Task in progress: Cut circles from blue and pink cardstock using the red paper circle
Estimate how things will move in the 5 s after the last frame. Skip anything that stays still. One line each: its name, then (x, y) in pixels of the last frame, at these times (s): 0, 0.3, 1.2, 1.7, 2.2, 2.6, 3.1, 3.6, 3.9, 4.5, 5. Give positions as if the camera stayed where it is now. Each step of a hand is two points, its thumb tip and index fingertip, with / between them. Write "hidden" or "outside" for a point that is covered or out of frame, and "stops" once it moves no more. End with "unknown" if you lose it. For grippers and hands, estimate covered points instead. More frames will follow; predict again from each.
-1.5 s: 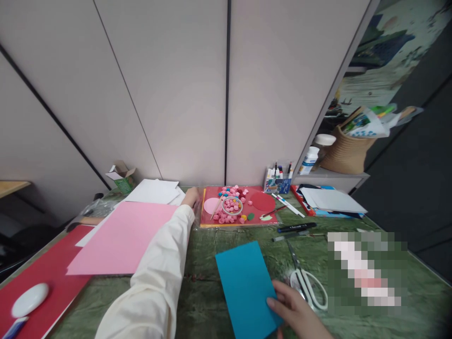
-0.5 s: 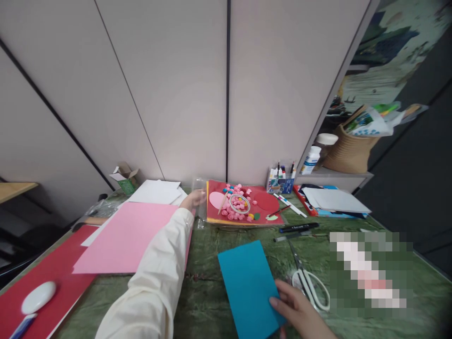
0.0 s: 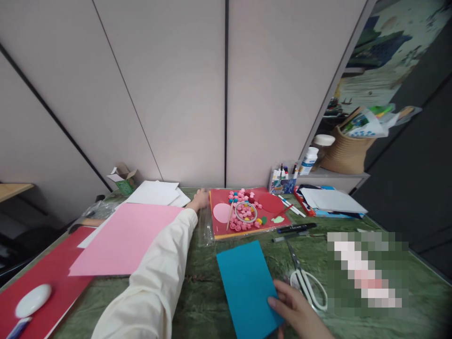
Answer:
blue cardstock sheet: (249, 290) (249, 289) (286, 252) (278, 257) (273, 260) (246, 270) (234, 302) (244, 299) (248, 303) (239, 289) (236, 287)
red paper circle: hidden hidden hidden hidden hidden (219, 311) (245, 309) (251, 299) (250, 299) (240, 286) (235, 283)
white-handled scissors: (302, 276) (302, 276) (302, 276) (302, 276) (302, 276) (302, 276) (302, 276) (302, 276) (302, 276) (295, 284) (303, 274)
right hand: (266, 299)/(258, 294) (268, 301)/(258, 295) (303, 269)/(293, 258) (296, 275)/(286, 261) (291, 281)/(282, 266) (269, 313)/(250, 293) (260, 326)/(254, 323) (266, 313)/(274, 266) (266, 303)/(267, 305) (288, 284)/(297, 297) (309, 286)/(316, 292)

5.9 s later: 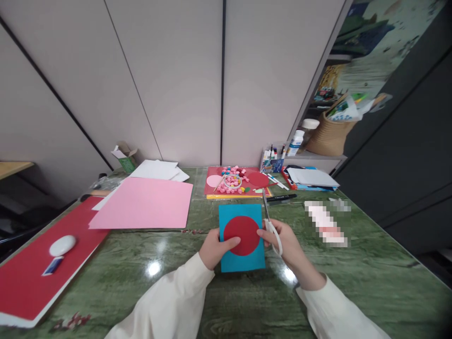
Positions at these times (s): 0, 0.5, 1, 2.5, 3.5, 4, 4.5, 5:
blue cardstock sheet: (242, 237) (240, 234) (243, 236) (221, 218) (219, 217) (218, 217) (222, 218) (221, 219)
red paper circle: (242, 235) (240, 232) (243, 233) (220, 216) stops
white-handled scissors: (270, 226) (270, 225) (274, 226) (262, 234) (257, 239) stops
left hand: (240, 238)/(241, 230) (239, 236)/(238, 230) (240, 241)/(241, 229) (219, 223)/(213, 205) (218, 223)/(213, 204) (217, 223)/(213, 205) (220, 224)/(216, 206) (220, 224)/(217, 205)
right hand: (257, 231)/(263, 233) (256, 229)/(261, 233) (258, 230)/(266, 236) (256, 237)/(263, 246) (251, 244)/(266, 252) stops

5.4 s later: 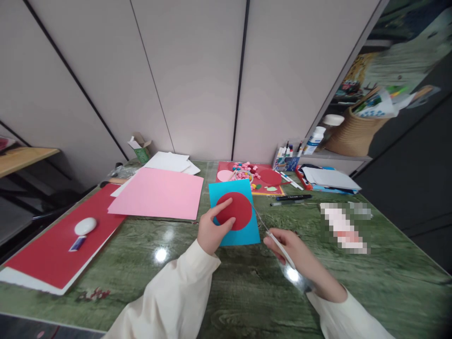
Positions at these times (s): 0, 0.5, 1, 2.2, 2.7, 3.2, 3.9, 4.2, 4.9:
blue cardstock sheet: (234, 213) (237, 215) (236, 214) (235, 215) (237, 217) (237, 217) (237, 218) (237, 218) (241, 223)
red paper circle: (234, 211) (237, 213) (236, 213) (235, 213) (238, 216) (238, 216) (237, 216) (237, 217) (241, 221)
left hand: (233, 219)/(230, 200) (235, 221)/(233, 202) (235, 220)/(232, 202) (233, 220)/(233, 203) (236, 223)/(236, 203) (235, 222)/(236, 203) (233, 224)/(236, 203) (233, 224)/(237, 204) (236, 229)/(240, 208)

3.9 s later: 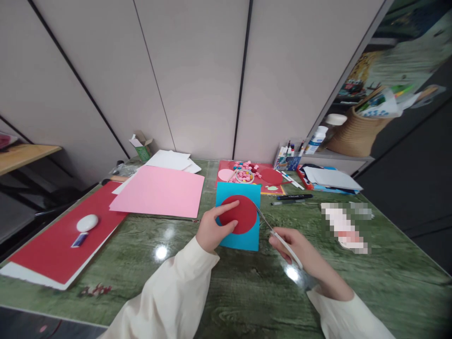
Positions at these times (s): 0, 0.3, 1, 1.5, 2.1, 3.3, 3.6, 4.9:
blue cardstock sheet: (238, 217) (238, 217) (242, 221) (241, 221) (241, 223) (243, 225) (244, 226) (245, 235)
red paper circle: (238, 215) (238, 216) (242, 219) (241, 220) (240, 222) (241, 224) (242, 225) (245, 233)
left hand: (234, 222)/(237, 202) (234, 223)/(238, 203) (237, 228)/(241, 207) (236, 228)/(242, 208) (236, 229)/(242, 209) (236, 232)/(244, 212) (236, 233)/(245, 213) (240, 241)/(249, 223)
right hand: (267, 237)/(284, 250) (270, 240)/(287, 251) (270, 239)/(281, 251) (270, 240)/(285, 252) (271, 242)/(288, 254) (271, 242)/(289, 253) (274, 243)/(291, 252) (277, 247)/(291, 254)

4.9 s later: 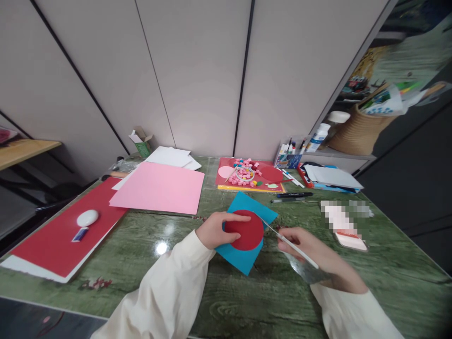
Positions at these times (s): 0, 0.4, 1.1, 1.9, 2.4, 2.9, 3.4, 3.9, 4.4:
blue cardstock sheet: (244, 232) (244, 231) (243, 234) (242, 239) (241, 239) (241, 240) (240, 244) (239, 245) (238, 248)
red paper circle: (244, 230) (244, 231) (244, 233) (243, 237) (243, 238) (242, 239) (242, 242) (241, 244) (240, 247)
white-handled scissors: (281, 236) (281, 236) (282, 239) (279, 241) (279, 241) (277, 241) (278, 244) stops
left hand: (239, 237)/(248, 220) (238, 237)/(248, 219) (237, 240)/(250, 223) (237, 245)/(250, 228) (236, 245)/(250, 228) (235, 246)/(250, 229) (234, 248)/(249, 233) (233, 250)/(249, 234) (232, 252)/(249, 237)
right hand: (276, 244)/(290, 251) (276, 244)/(292, 252) (278, 248)/(296, 254) (275, 250)/(293, 257) (274, 251)/(292, 257) (274, 251)/(290, 257) (276, 254)/(292, 261) (274, 255)/(290, 260) (273, 258)/(287, 263)

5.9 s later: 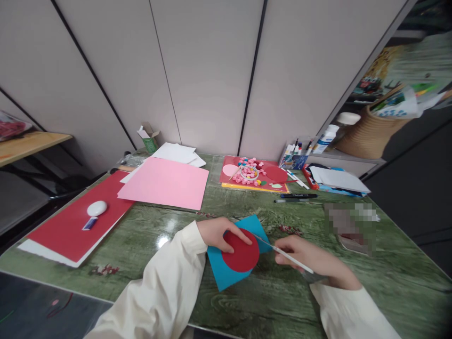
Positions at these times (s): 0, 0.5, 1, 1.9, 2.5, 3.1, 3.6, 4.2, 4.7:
blue cardstock sheet: (237, 250) (237, 252) (236, 254) (235, 259) (243, 245) (245, 252) (265, 216) (254, 223) (245, 214)
red paper circle: (241, 250) (240, 251) (240, 254) (240, 259) (247, 244) (247, 252) (266, 218) (252, 225) (244, 215)
white-handled scissors: (276, 249) (275, 249) (274, 250) (275, 254) (285, 222) (270, 227) (308, 213) (296, 220) (318, 219)
left hand: (233, 254)/(251, 244) (232, 256)/(251, 245) (231, 258)/(251, 247) (231, 262)/(253, 254) (239, 249)/(256, 235) (240, 256)/(257, 245) (227, 199)/(234, 197) (246, 223)/(243, 214) (237, 213)/(235, 204)
right hand: (274, 260)/(289, 264) (272, 260)/(287, 265) (272, 263)/(287, 265) (274, 266)/(289, 268) (271, 233)/(277, 230) (259, 244)/(267, 236) (282, 220)/(287, 212) (270, 224)/(278, 222) (311, 228)/(296, 226)

